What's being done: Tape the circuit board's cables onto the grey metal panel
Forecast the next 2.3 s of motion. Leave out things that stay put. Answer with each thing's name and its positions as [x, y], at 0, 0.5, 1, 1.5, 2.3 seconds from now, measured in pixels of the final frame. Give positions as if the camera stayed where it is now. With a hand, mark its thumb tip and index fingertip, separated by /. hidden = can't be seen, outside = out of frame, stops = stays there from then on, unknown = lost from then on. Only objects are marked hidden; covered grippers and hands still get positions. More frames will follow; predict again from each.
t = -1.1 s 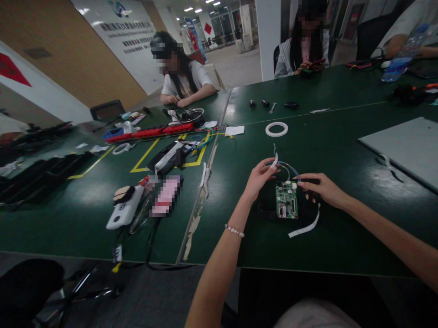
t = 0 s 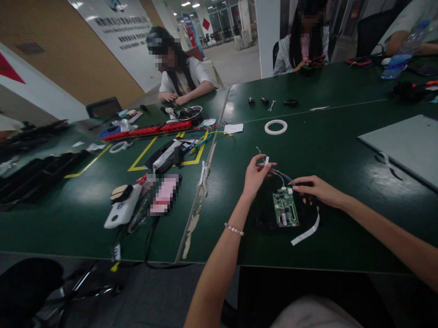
green circuit board on black bracket with cables: [287, 209] [290, 188] [289, 184] [279, 167] [279, 166]
left hand: [272, 163]/[267, 156] [277, 165]/[272, 156] [286, 176]/[286, 175] [273, 163]/[272, 163] [273, 163]/[272, 164]
right hand: [295, 190]/[287, 187] [303, 173]/[298, 169] [306, 166]/[300, 163] [302, 173]/[296, 168] [302, 173]/[297, 170]

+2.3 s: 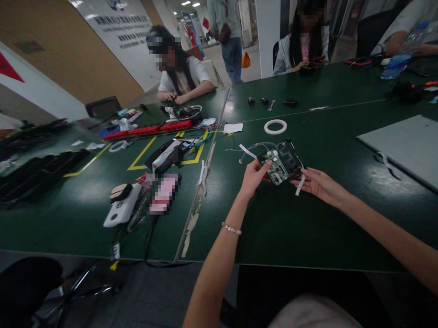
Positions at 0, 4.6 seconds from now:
grey metal panel: [409, 147] [398, 161]
right hand: [301, 173]/[297, 170] [376, 169]/[377, 158]

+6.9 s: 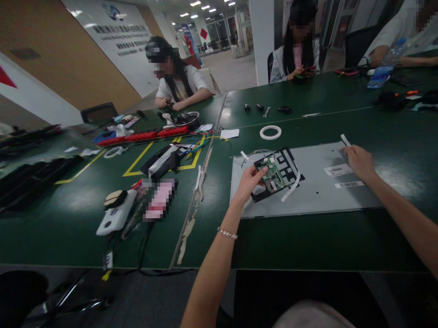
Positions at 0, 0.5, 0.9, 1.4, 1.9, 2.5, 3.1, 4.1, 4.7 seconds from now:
grey metal panel: [306, 180] [301, 181] [297, 179] stops
strip of white tape: [346, 141] [342, 140] [348, 140] [358, 141] [363, 137] [333, 150] [302, 164] [307, 159] [312, 156]

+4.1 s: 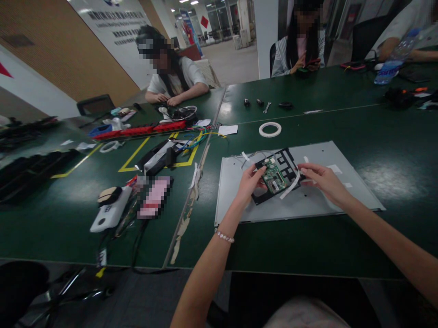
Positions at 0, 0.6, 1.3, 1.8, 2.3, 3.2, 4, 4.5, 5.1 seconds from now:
green circuit board on black bracket with cables: [275, 175] [276, 168] [286, 172] [285, 174] [285, 179] [291, 178] stops
strip of white tape: [306, 160] [311, 157] [319, 158] [315, 159] [312, 158] [315, 158] [304, 133] [304, 140] [311, 153]
left hand: [267, 168]/[267, 166] [266, 168]/[261, 166] [284, 179]/[276, 180] [283, 184]/[272, 189] [283, 187]/[270, 193] [285, 171]/[285, 171] [283, 174]/[284, 171] [283, 174]/[283, 172] [283, 173]/[284, 159]
right hand: [303, 171]/[298, 166] [306, 168]/[301, 160] [305, 169]/[307, 155] [303, 174]/[304, 158] [304, 176]/[301, 163] [305, 170]/[305, 164] [292, 145]/[295, 143] [295, 149]/[297, 148] [304, 164]/[304, 162]

